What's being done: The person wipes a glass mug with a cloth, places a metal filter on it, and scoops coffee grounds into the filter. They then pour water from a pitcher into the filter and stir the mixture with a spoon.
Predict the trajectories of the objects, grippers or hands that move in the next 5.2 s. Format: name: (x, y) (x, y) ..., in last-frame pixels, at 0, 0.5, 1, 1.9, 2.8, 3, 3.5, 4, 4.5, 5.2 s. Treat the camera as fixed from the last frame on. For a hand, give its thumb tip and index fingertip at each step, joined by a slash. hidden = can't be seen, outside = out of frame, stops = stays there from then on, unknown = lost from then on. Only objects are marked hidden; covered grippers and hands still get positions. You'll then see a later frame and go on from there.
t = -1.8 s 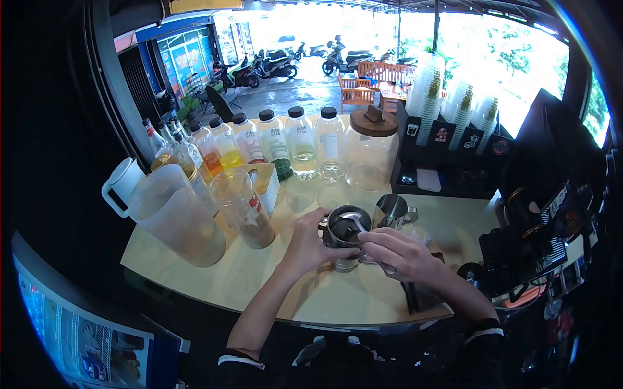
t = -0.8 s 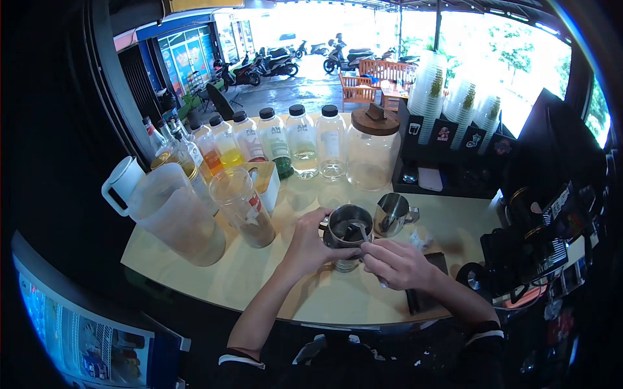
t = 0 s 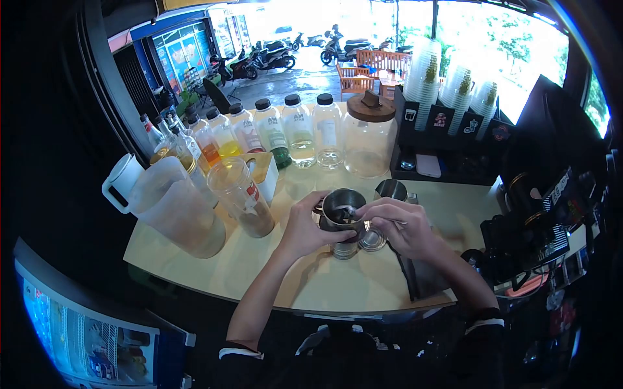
metal coffee filter: (342, 213) (345, 206) (345, 206) (347, 207) (350, 206) (348, 207) (346, 204) (346, 206) (340, 201) (342, 200)
metal spoon: (362, 214) (365, 206) (376, 208) (366, 188) (379, 190) (369, 206) (369, 199) (373, 201) (425, 192) (384, 255)
left hand: (350, 232)/(336, 191) (348, 227)/(342, 182) (342, 229)/(343, 180) (342, 229)/(348, 182) (340, 228)/(353, 184) (341, 228)/(354, 183) (340, 226)/(348, 180) (338, 227)/(347, 183) (343, 220)/(331, 177) (346, 217)/(331, 179)
right hand: (370, 223)/(367, 215) (376, 225)/(373, 216) (391, 207)/(379, 201) (371, 177)/(364, 187) (386, 179)/(379, 189) (375, 194)/(370, 198) (377, 186)/(369, 196) (383, 190)/(371, 201) (457, 187)/(449, 187) (389, 271)/(387, 261)

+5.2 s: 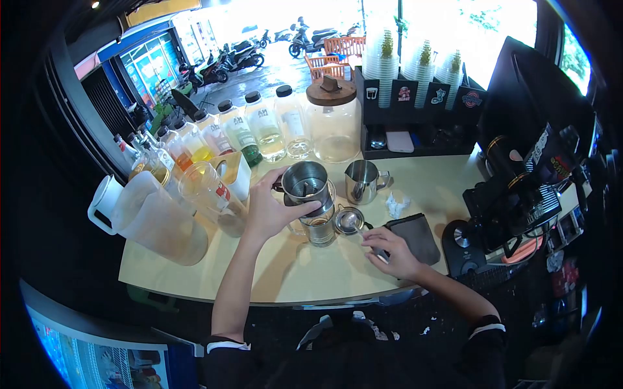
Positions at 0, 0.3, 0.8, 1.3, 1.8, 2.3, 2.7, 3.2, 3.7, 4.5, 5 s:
metal coffee filter: (307, 187) (309, 186) (310, 194) (310, 196) stops
small steel pitcher: (361, 182) (361, 182) (361, 182) (360, 183) (364, 161) (326, 158) (316, 163) (310, 170) (309, 166) (316, 161) (297, 164)
left hand: (312, 203)/(293, 168) (316, 204)/(295, 166) (318, 211)/(298, 173) (320, 214)/(295, 172) (319, 219)/(287, 171) (319, 223)/(300, 186) stops
right hand: (368, 253)/(365, 242) (362, 273)/(358, 251) (367, 235)/(369, 218) (380, 171)/(380, 176) (386, 142)/(388, 152) (340, 133)/(354, 136) (326, 139)/(341, 138) (320, 147)/(338, 144) (320, 145)/(337, 142) (323, 141)/(343, 136) (305, 148)/(326, 139)

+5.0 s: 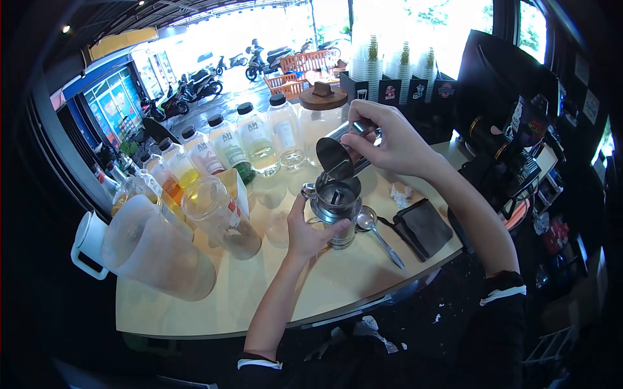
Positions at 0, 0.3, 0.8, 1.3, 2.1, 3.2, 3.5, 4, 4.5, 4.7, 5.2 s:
metal coffee filter: (337, 196) (337, 197) (337, 195) (337, 195) (337, 194) (337, 194) (337, 194) (336, 191) (337, 180) (336, 183) (341, 184)
metal spoon: (380, 238) (380, 238) (380, 238) (380, 238) (380, 238) (380, 238) (380, 237) (410, 194) (375, 194) (379, 181) (377, 193)
small steel pitcher: (343, 152) (344, 150) (368, 147) (355, 149) (382, 150) (386, 171) stops
right hand: (345, 136)/(363, 127) (346, 136)/(360, 124) (369, 132)/(383, 125) (353, 135)/(373, 127) (386, 124)/(398, 130) (392, 208)/(383, 200) (396, 246)/(384, 244) (422, 192)/(416, 195) (394, 204)/(383, 194) (401, 199)/(391, 183) (400, 210)/(389, 197)

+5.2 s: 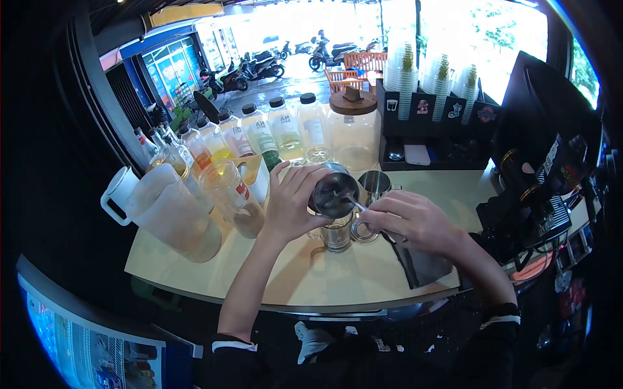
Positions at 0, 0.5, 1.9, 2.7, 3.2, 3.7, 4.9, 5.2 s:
metal spoon: (362, 207) (361, 213) (358, 213) (358, 215) (368, 213) (361, 224) (386, 238) (378, 248)
right hand: (379, 230)/(366, 215) (375, 240)/(366, 224) (387, 238)/(368, 223) (374, 230)/(369, 221) (381, 231)/(377, 219) (377, 244)/(369, 230) (398, 245)/(392, 239) (386, 266)/(382, 256)

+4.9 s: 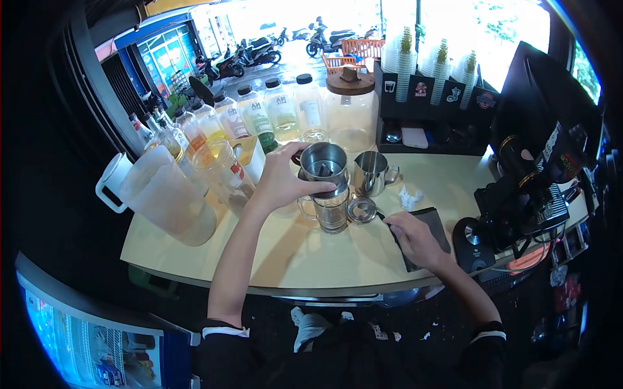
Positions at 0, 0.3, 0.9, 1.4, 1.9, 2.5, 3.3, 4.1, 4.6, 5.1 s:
metal coffee filter: (324, 168) (323, 167) (325, 171) (328, 177) (322, 182) stops
metal spoon: (384, 218) (375, 228) (373, 230) (372, 230) (371, 230) (375, 234) stops
clear plastic jar of coffee grounds: (225, 177) (225, 177) (225, 177) (225, 177) (225, 177) (226, 180) (250, 194) (253, 203) stops
left hand: (331, 185)/(313, 146) (332, 185)/(312, 147) (331, 189)/(312, 150) (335, 196)/(319, 156) (334, 202)/(311, 141) (240, 196)/(204, 175) (252, 223)/(230, 183) (253, 230)/(231, 188) stops
right hand: (395, 226)/(389, 219) (383, 248)/(379, 237) (377, 254)/(379, 238) (378, 253)/(379, 237) (377, 238)/(376, 226) (267, 174)/(271, 165) (238, 208)/(243, 199) (245, 215)/(247, 208) (245, 217)/(248, 208) (255, 223)/(257, 210)

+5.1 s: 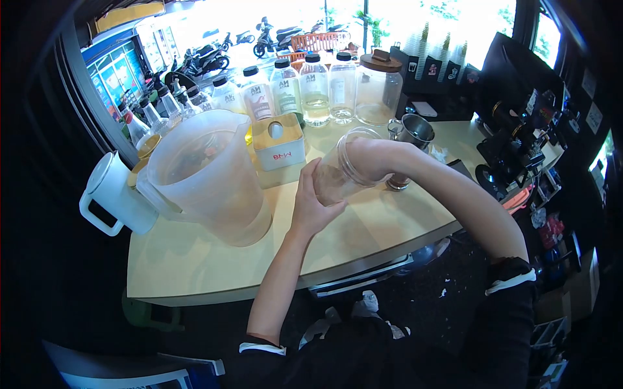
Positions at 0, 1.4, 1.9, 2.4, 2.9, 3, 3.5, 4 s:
clear plastic jar of coffee grounds: (346, 168) (335, 161) (331, 159) (325, 159) (316, 166) stops
white plastic spoon: hidden (357, 155) (355, 138) (393, 113) (442, 114) (444, 113) (434, 117) (436, 116)
left hand: (344, 197)/(319, 156) (338, 192)/(306, 155) (341, 193)/(304, 157) (349, 196)/(312, 163) (345, 200)/(315, 164) (343, 201)/(309, 164) (344, 200)/(304, 165) (343, 200)/(304, 165)
right hand: (364, 182)/(359, 170) (377, 145)/(372, 148) (385, 129)/(382, 130) (423, 109)/(418, 111) (458, 113)/(455, 112) (459, 113)/(456, 111) (451, 120)/(450, 115) (454, 119)/(452, 115)

